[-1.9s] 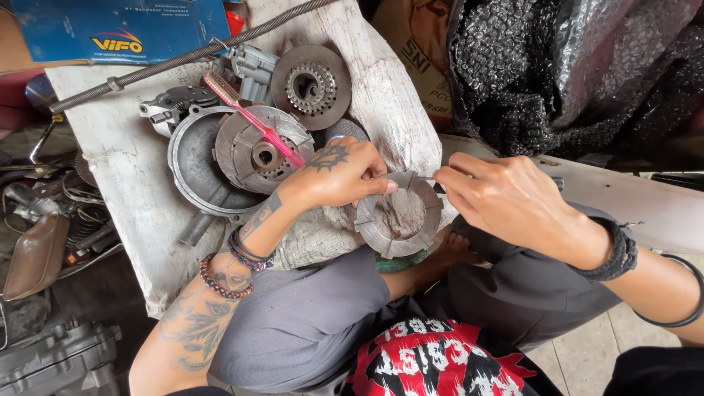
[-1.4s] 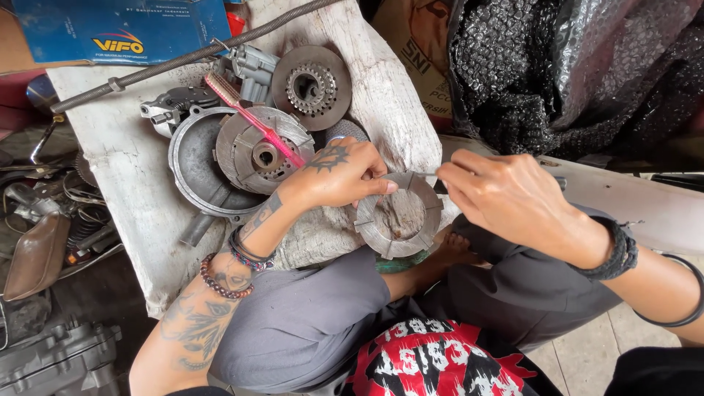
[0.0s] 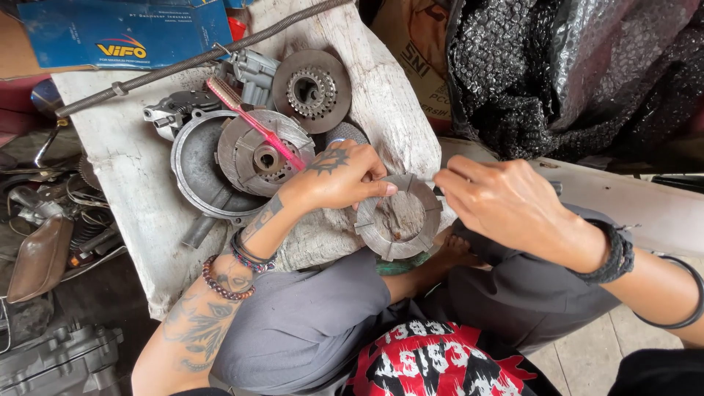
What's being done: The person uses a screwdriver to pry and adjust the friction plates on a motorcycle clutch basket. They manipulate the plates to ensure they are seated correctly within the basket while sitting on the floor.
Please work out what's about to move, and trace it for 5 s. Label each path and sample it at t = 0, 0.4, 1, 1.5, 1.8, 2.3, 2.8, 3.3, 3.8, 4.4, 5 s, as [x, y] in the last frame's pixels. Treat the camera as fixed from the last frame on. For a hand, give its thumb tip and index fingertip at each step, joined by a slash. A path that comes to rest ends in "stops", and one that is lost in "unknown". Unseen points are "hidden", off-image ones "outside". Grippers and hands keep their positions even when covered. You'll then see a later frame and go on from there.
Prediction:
screwdriver with dark handle: [432, 181] [430, 181] [431, 177] [430, 184] [426, 199] [419, 185] [423, 183] stops
right hand: [451, 177]/[455, 193] [448, 182]/[453, 195] [449, 174]/[458, 187] [447, 183]/[455, 194] [445, 194]/[456, 205] [442, 185]/[435, 190] [449, 179]/[443, 189] [455, 177]/[442, 185] [449, 180]/[439, 189] [456, 182]/[447, 189] [454, 189]/[433, 180]

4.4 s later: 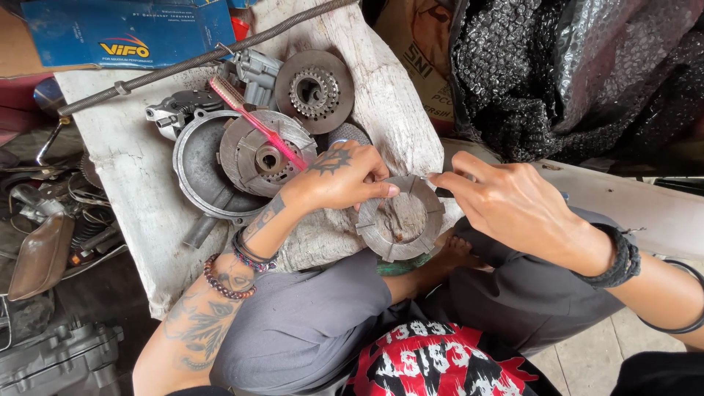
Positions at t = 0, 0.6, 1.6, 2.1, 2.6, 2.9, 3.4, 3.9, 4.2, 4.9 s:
screwdriver with dark handle: [429, 179] [426, 180] [423, 184] [428, 180] [424, 179] [422, 183] [422, 188] [418, 192] [422, 189] [423, 187]
left hand: [391, 188]/[372, 202] [389, 193]/[371, 194] [391, 190]/[373, 188] [388, 191]/[367, 195] [389, 192]/[373, 189] stops
right hand: [459, 181]/[450, 188] [457, 188]/[436, 179] [456, 193]/[437, 182] [459, 185]/[438, 179] [455, 187]/[435, 178] [454, 192]/[437, 182] [455, 191]/[436, 183] [455, 197]/[434, 188] [457, 195]/[435, 189] [456, 191]/[438, 183]

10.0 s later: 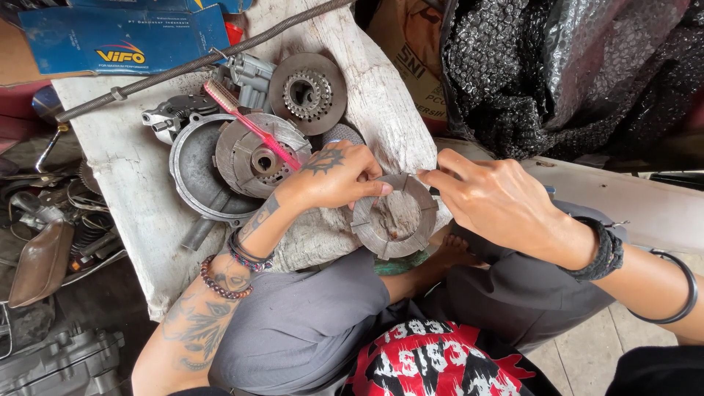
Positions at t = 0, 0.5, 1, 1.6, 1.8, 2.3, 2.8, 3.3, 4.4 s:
screwdriver with dark handle: [418, 175] [415, 183] [415, 184] [412, 188] [413, 189] [415, 186] [416, 182] [418, 182] [416, 189]
right hand: [451, 188]/[429, 173] [451, 196]/[427, 179] [447, 196]/[428, 182] [448, 200]/[431, 187] [447, 198]/[429, 187] [448, 196]/[429, 185] [449, 190]/[434, 180] [450, 191]/[434, 183] [448, 194]/[429, 187]

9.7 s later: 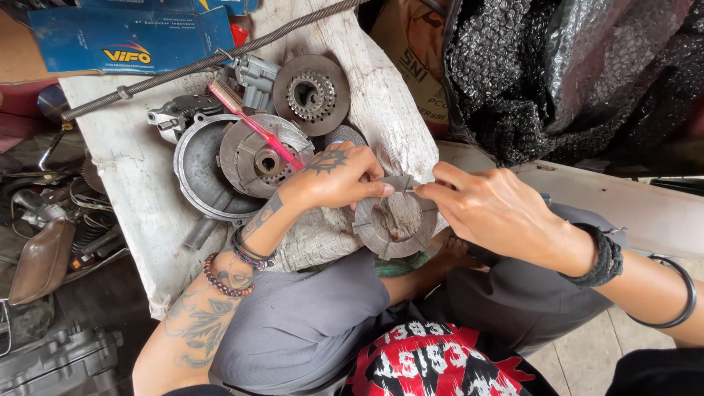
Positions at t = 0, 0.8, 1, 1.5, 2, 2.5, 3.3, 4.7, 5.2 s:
screwdriver with dark handle: [414, 191] [414, 191] [415, 188] [416, 183] [416, 184] [416, 182] [419, 180] [415, 186] [439, 169]
right hand: [447, 198]/[430, 189] [445, 198]/[429, 191] [449, 195]/[432, 187] [450, 193]/[434, 182] [448, 195]/[432, 182] [451, 193]/[433, 182] [450, 190]/[433, 178] [449, 194]/[431, 184] [449, 180]/[430, 168]

